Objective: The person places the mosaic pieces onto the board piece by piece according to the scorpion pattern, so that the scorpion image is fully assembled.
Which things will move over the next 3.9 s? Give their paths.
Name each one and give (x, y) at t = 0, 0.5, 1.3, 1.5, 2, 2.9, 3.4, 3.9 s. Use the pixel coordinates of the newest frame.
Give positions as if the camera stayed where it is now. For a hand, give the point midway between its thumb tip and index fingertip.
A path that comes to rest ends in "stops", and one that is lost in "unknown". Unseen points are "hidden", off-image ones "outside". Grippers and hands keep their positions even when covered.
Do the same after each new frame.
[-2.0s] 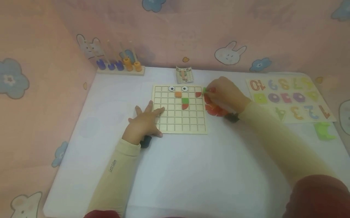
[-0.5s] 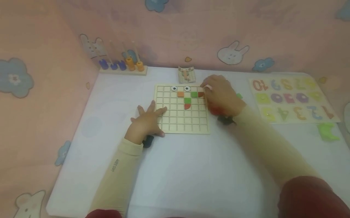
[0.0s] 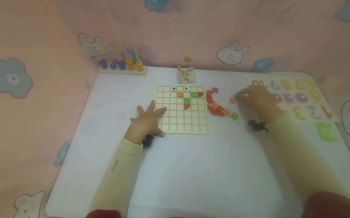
green square tile: (237, 97) (241, 98) (190, 93) (168, 94) stops
right hand: (243, 98) (245, 101) (197, 96) (177, 95) (173, 96) (195, 90) (237, 111) (239, 121)

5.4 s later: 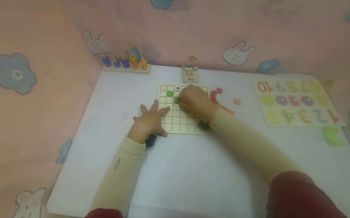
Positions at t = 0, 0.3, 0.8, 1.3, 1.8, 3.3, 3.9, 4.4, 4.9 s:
orange square tile: (237, 102) (237, 102) (237, 102) (237, 103) (237, 104) (183, 100) stops
right hand: (184, 103) (183, 103) (187, 101) (237, 105) (243, 108) (192, 104) (192, 102) (220, 91) (225, 96)

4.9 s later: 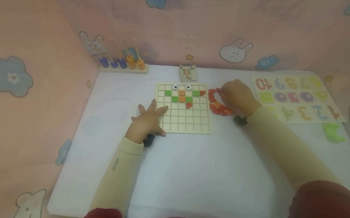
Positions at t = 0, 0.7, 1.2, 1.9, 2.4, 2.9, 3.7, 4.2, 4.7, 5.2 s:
red quarter-circle tile: (218, 90) (185, 98) (174, 105) stops
orange square tile: (217, 104) (217, 104) (217, 104) (217, 104) (217, 104) (217, 104) (184, 103) (181, 106) stops
right hand: (224, 94) (191, 101) (180, 108) (189, 103) (223, 102) (225, 103) (189, 109) (187, 110) (205, 96) (218, 97)

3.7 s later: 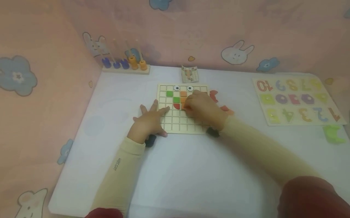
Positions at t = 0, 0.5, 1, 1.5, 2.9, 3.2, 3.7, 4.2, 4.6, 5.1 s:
red quarter-circle tile: (213, 93) (213, 93) (214, 93) (214, 93) (176, 94) stops
right hand: (190, 110) (189, 111) (206, 97) (219, 98) (182, 97) (182, 97) (187, 96) (222, 91) (221, 105) (221, 107)

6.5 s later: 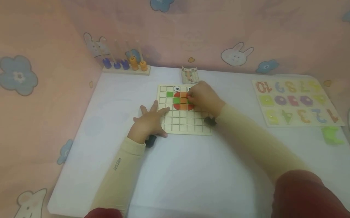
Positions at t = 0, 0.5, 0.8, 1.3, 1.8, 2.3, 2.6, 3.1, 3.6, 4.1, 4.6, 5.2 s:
red quarter-circle tile: hidden hidden hidden hidden hidden (223, 110) (223, 110) (222, 109) (222, 109) (222, 105) (222, 100) (223, 101)
right hand: (196, 100) (195, 98) (196, 100) (196, 99) (214, 97) (228, 110) (227, 112) (227, 112) (227, 111) (225, 107) (224, 103) (228, 108)

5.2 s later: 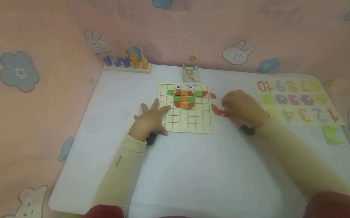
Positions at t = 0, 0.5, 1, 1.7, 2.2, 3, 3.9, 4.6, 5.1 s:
red quarter-circle tile: (224, 100) (217, 96) (198, 88) (198, 88) (198, 88) (198, 88) (198, 88) hidden hidden
red quarter-circle tile: (213, 96) (213, 96) (213, 96) (213, 96) (214, 99) (213, 99) (202, 90) (171, 87) (170, 87)
right hand: (229, 107) (221, 100) (203, 93) (218, 99) (220, 104) (218, 102) (204, 93) (175, 88) (177, 87)

